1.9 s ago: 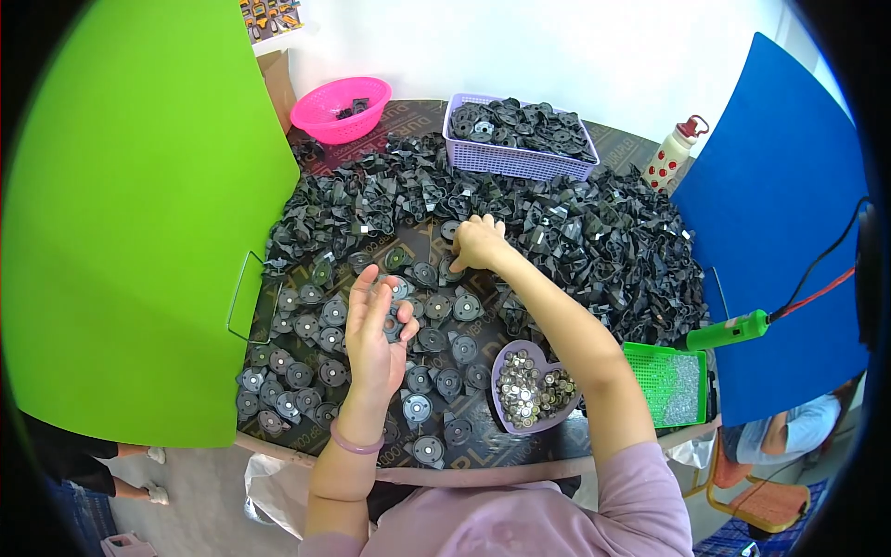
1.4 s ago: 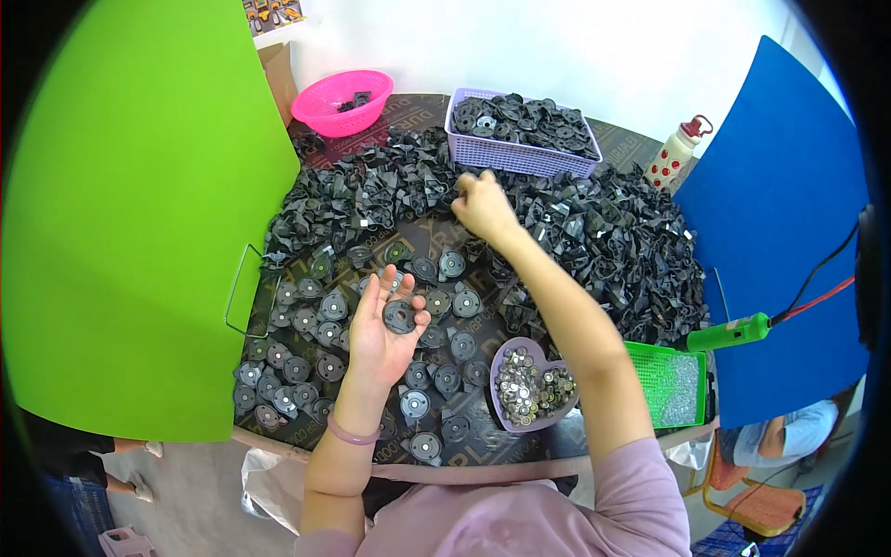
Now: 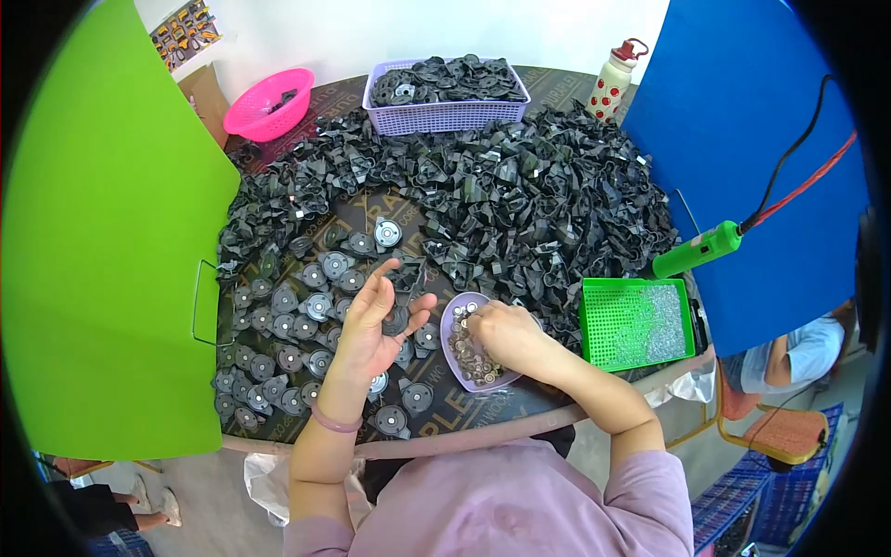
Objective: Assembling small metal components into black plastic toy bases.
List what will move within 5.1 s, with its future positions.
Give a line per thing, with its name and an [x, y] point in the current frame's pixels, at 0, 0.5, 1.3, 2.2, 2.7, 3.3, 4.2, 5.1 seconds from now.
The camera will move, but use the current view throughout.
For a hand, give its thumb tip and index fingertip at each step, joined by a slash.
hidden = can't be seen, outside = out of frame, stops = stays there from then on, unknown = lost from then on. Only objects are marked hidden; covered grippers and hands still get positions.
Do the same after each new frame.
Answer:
black plastic toy base: [404, 283] [430, 307] [440, 312] [454, 326] [464, 342] [456, 340] [360, 209] [356, 217]
black round disc: hidden hidden [496, 274] [486, 323] [472, 342] [459, 338] [359, 207] [356, 216]
small round metal component: hidden [442, 304] [440, 310] [456, 325] hidden hidden hidden hidden
black round disc: [394, 322] [416, 341] [419, 345] [429, 355] [439, 368] [429, 360] [299, 288] hidden
left hand: [382, 280]/[396, 262] [431, 311]/[431, 291] [420, 311]/[437, 288] [429, 317]/[458, 306] [448, 327]/[472, 326] [443, 326]/[466, 317] [262, 267]/[280, 240] [386, 279]/[380, 247]
right hand: [480, 337]/[479, 332] [446, 305]/[448, 300] [496, 270]/[485, 245] [484, 306]/[480, 293] [469, 319]/[473, 312] [460, 316]/[462, 308] [368, 216]/[368, 203] [495, 294]/[484, 292]

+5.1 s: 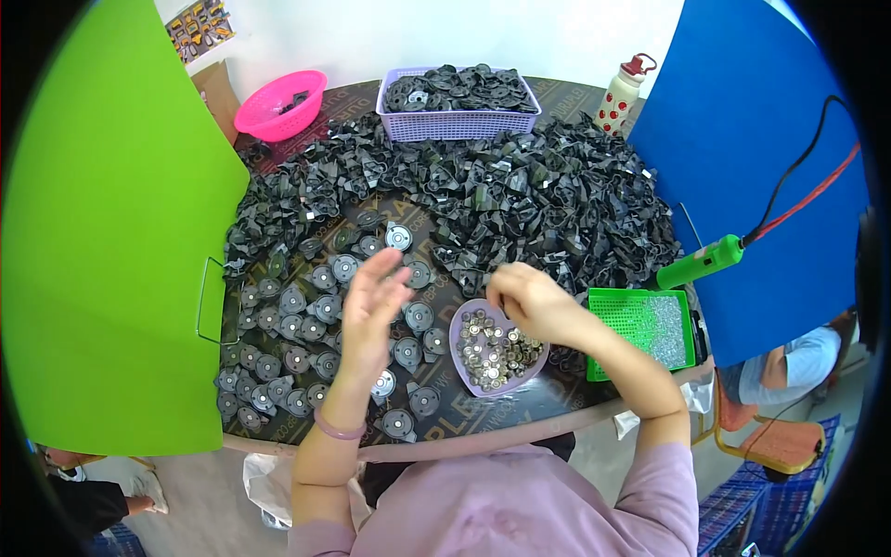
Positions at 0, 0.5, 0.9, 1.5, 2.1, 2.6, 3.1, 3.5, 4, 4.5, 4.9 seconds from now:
black round disc: hidden hidden hidden hidden hidden hidden [509, 300] [504, 300] [465, 339] stops
black plastic toy base: hidden hidden [447, 225] [440, 299] [450, 336] [453, 338] [459, 332] [457, 330] [461, 342] [462, 340] [467, 337]
small round metal component: hidden hidden [495, 325] [499, 312] [476, 327] [458, 339] [457, 329] [454, 327] [465, 339] hidden hidden
left hand: [398, 283]/[392, 251] [440, 244]/[445, 224] [448, 227]/[449, 218] [422, 284]/[421, 266] [438, 316]/[460, 305] [441, 328]/[466, 308] [438, 317]/[464, 303] [435, 315]/[457, 299] [446, 317]/[473, 306] [452, 327]/[472, 306] [462, 338]/[475, 306]
right hand: [504, 301]/[493, 299] [477, 330]/[479, 324] [503, 328]/[503, 318] [503, 314]/[509, 307] [462, 348]/[466, 336] [465, 354]/[465, 333] [508, 295]/[505, 266] [519, 305]/[528, 299] [476, 323]/[481, 317] stops

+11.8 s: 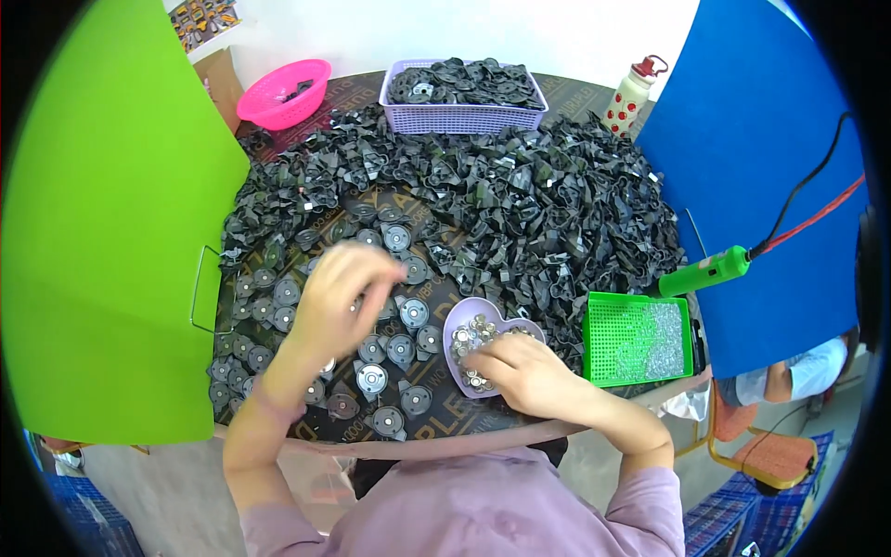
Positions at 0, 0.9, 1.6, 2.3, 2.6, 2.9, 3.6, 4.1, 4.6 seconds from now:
black plastic toy base: hidden [440, 227] [424, 290] [450, 318] [450, 334] [447, 335] [381, 285] [346, 277] [366, 279]
small round metal component: hidden hidden hidden [477, 322] [454, 331] [453, 335] [377, 282] [343, 275] [364, 276]
black round disc: hidden hidden hidden hidden hidden hidden hidden [384, 182] [418, 177]
left hand: [389, 294]/[393, 286] [434, 233]/[433, 217] [416, 291]/[408, 290] [425, 305]/[451, 293] [438, 320]/[459, 309] [437, 317]/[460, 309] [352, 279]/[380, 260] [319, 274]/[340, 250] [336, 274]/[362, 254]
right hand: [491, 380]/[475, 360] [490, 337]/[484, 328] [474, 329]/[472, 326] [483, 318]/[483, 313] [456, 338]/[461, 327] [456, 339]/[459, 324] [445, 233]/[437, 205] [390, 192]/[393, 191] [436, 171]/[435, 178]

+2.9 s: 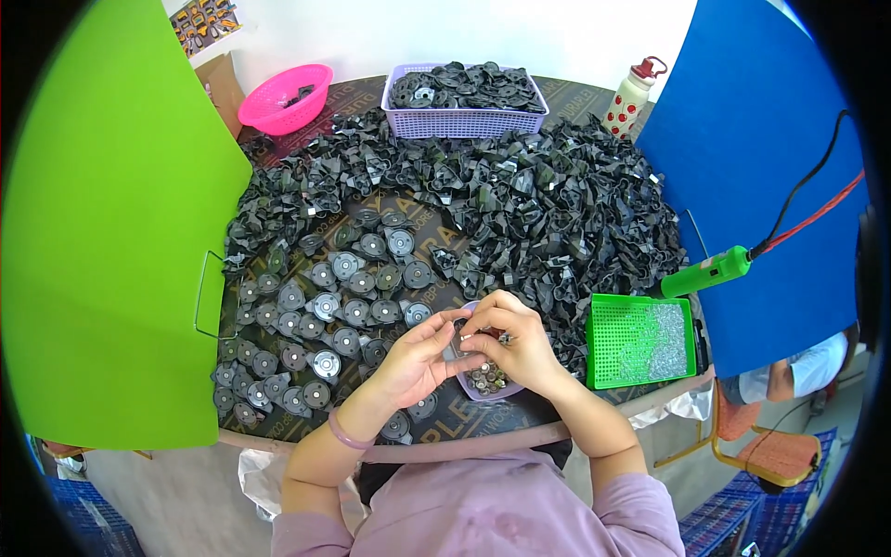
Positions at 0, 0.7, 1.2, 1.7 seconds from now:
black plastic toy base: [457, 338] [391, 288] [356, 280] [376, 282]
small round metal component: [462, 338] [388, 285] [353, 277] [374, 279]
black round disc: hidden hidden [393, 185] [429, 181]
left hand: [447, 321]/[469, 313] [362, 282]/[390, 263] [328, 276]/[351, 252] [346, 277]/[372, 257]
right hand: [466, 343]/[469, 328] [454, 237]/[446, 209] [399, 195]/[401, 194] [446, 175]/[446, 182]

